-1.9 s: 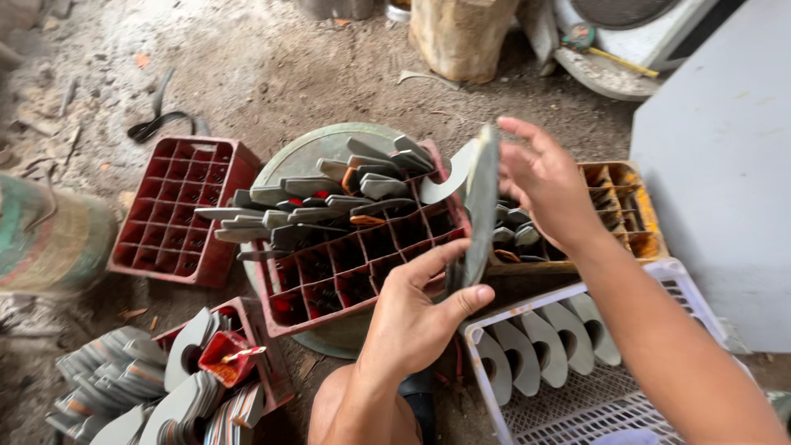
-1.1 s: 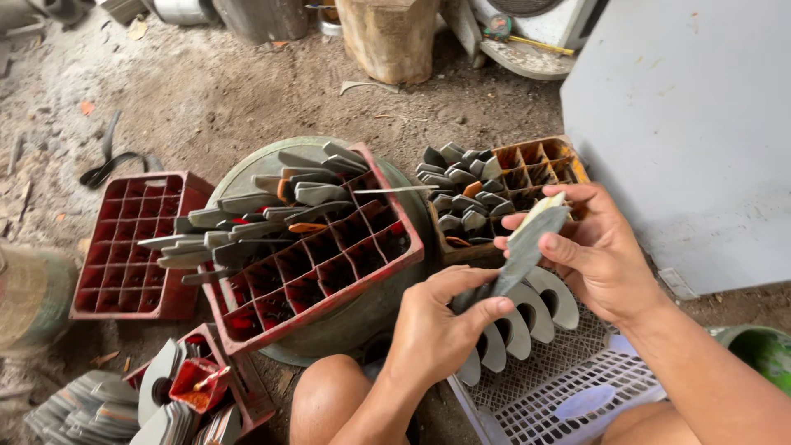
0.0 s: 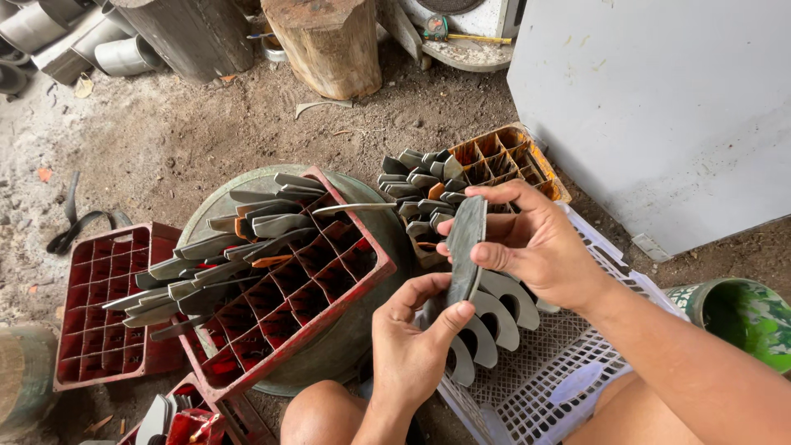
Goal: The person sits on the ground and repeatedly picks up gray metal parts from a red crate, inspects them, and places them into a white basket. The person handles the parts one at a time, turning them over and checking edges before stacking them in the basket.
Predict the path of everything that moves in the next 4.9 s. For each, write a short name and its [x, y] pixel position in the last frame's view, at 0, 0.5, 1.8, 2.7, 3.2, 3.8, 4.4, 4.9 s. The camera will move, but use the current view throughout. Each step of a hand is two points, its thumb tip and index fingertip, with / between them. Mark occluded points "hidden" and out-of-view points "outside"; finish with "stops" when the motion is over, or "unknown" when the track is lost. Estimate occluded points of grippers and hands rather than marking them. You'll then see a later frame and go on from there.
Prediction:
pair of gray curved plates: [465, 253] [470, 261] [464, 293] [467, 304] [473, 309] [472, 300] [480, 299] [529, 299]
left hand: [471, 305]/[457, 284] [467, 295]/[473, 275] [462, 296]/[492, 302] [464, 302]/[490, 309] [479, 308]/[499, 299] [476, 299]/[492, 296] [460, 285]/[486, 323] [515, 323]/[540, 323]
right hand: [478, 251]/[467, 198] [493, 216]/[481, 190] [463, 292]/[462, 213] [466, 300]/[461, 229] [474, 300]/[454, 218] [468, 271]/[450, 209] [483, 249]/[471, 246] [554, 165]/[539, 249]

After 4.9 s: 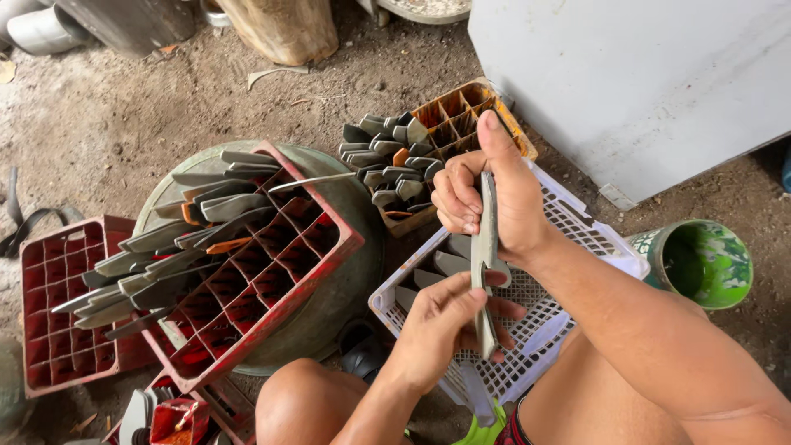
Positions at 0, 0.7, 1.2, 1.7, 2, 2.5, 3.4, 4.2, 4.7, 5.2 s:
pair of gray curved plates: [484, 262] [436, 249] [436, 246] [460, 272] [460, 266] [436, 242] [315, 258] [195, 295] [330, 290] [407, 268]
single gray curved plate: [313, 180] [313, 180] [313, 180] [313, 180] [313, 180] [313, 180] [313, 180] [298, 119] [417, 217] [422, 259]
left hand: [475, 287]/[501, 284] [437, 281]/[454, 268] [433, 276]/[450, 264] [450, 266]/[473, 305] [439, 265]/[468, 302] [409, 253]/[424, 277] [318, 278]/[294, 253] [178, 291]/[206, 266] [323, 285]/[335, 250] [406, 267]/[392, 230]
right hand: [495, 117]/[489, 210] [419, 264]/[410, 239] [415, 267]/[409, 240] [474, 131]/[458, 203] [470, 134]/[454, 207] [498, 120]/[436, 193] [366, 165]/[359, 195] [317, 97]/[306, 68] [420, 219]/[400, 173] [420, 261]/[408, 223]

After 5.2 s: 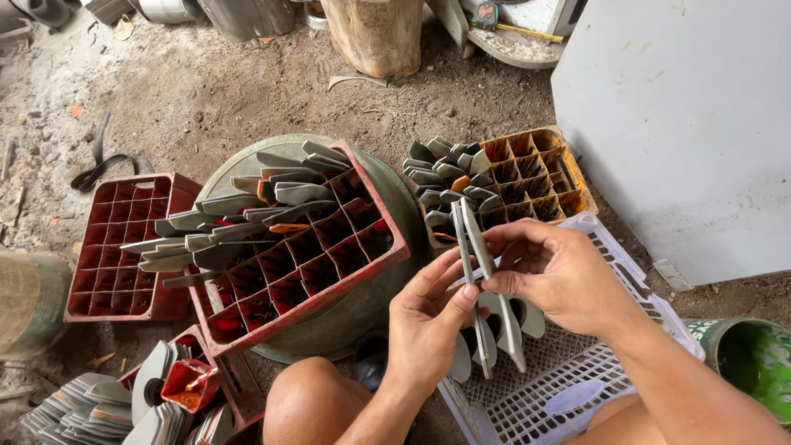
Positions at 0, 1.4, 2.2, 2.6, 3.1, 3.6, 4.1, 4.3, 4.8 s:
pair of gray curved plates: [471, 287] [479, 302] [488, 299] [483, 299] [483, 296] [489, 303] [498, 277] [505, 277] [511, 273]
single gray curved plate: [493, 282] [486, 302] [496, 299] [489, 299] [489, 297] [494, 304] [505, 278] [510, 277] [518, 274]
left hand: [472, 286]/[463, 248] [484, 298]/[475, 287] [495, 321]/[499, 308] [490, 323]/[492, 308] [489, 315]/[493, 306] [492, 318]/[498, 309] [499, 299]/[484, 289] [469, 278]/[502, 310] [459, 268]/[513, 300]
right hand: [487, 283]/[480, 244] [488, 290]/[472, 221] [497, 305]/[489, 229] [491, 305]/[480, 231] [484, 299]/[482, 233] [491, 306]/[488, 214] [551, 183]/[503, 223] [546, 183]/[544, 232] [588, 165]/[557, 220]

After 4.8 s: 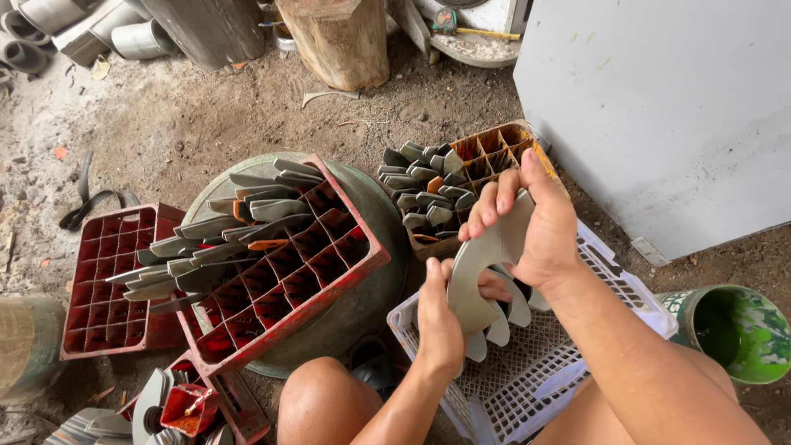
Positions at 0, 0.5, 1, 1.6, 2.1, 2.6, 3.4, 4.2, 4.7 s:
pair of gray curved plates: [477, 260] [488, 250] [494, 256] [510, 265] [494, 278] [502, 270] [463, 214] [497, 260] [496, 260]
single gray curved plate: [481, 260] [495, 250] [500, 257] [518, 266] [499, 278] [507, 271] [469, 214] [499, 258] [498, 258]
left hand: [429, 260]/[484, 285] [495, 287]/[478, 280] [512, 300]/[489, 296] [516, 311]/[495, 308] [512, 300]/[484, 298] [490, 319]/[478, 286] [462, 296]/[444, 232] [431, 325]/[416, 280] [429, 326]/[414, 281]
right hand: [535, 150]/[511, 204] [510, 149]/[475, 206] [516, 159]/[479, 225] [562, 139]/[523, 214] [494, 173]/[492, 231] [503, 156]/[500, 217] [462, 251]/[458, 225] [502, 276]/[514, 267] [502, 272]/[514, 263]

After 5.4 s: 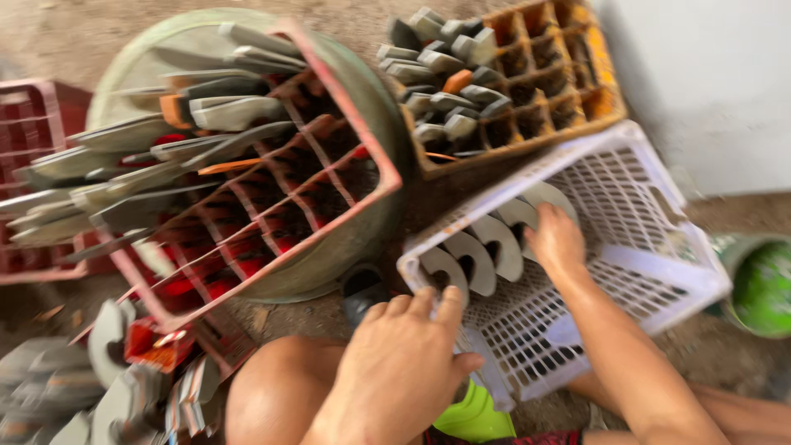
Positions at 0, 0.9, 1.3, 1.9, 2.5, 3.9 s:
pair of gray curved plates: [263, 52] [263, 52] [255, 48] [247, 44] [438, 229] [661, 378]
left hand: [477, 364]/[448, 287] [484, 361]/[441, 302] [461, 306]/[445, 276] [453, 291]/[438, 269] [465, 314]/[438, 278] [619, 376]/[565, 323]
right hand: [530, 233]/[542, 216] [328, 102]/[329, 89] [292, 81]/[298, 57] [263, 43]/[277, 37] [506, 140]/[423, 77] [621, 346]/[681, 193]

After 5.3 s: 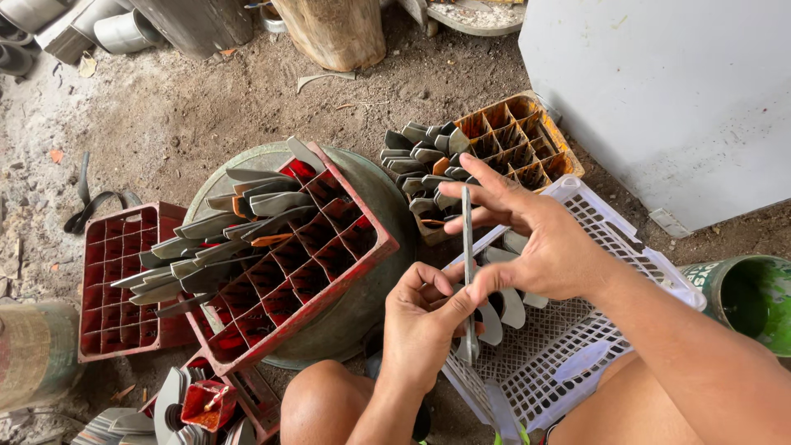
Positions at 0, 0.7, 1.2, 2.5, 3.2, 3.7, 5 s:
pair of gray curved plates: [470, 274] [485, 267] [475, 273] [466, 283] [456, 266] [463, 256] [250, 277]
single gray curved plate: [305, 156] [305, 156] [305, 156] [305, 156] [305, 156] [305, 156] [281, 126]
left hand: [471, 285]/[445, 294] [489, 305]/[490, 291] [483, 302]/[481, 290] [457, 281]/[504, 291] [474, 281]/[478, 280] [456, 279]/[468, 269] [239, 268]/[253, 247]
right hand: [467, 281]/[458, 172] [486, 272]/[464, 197] [478, 283]/[449, 224] [447, 248]/[440, 205] [484, 259]/[437, 197] [491, 211]/[466, 213] [281, 122]/[289, 118]

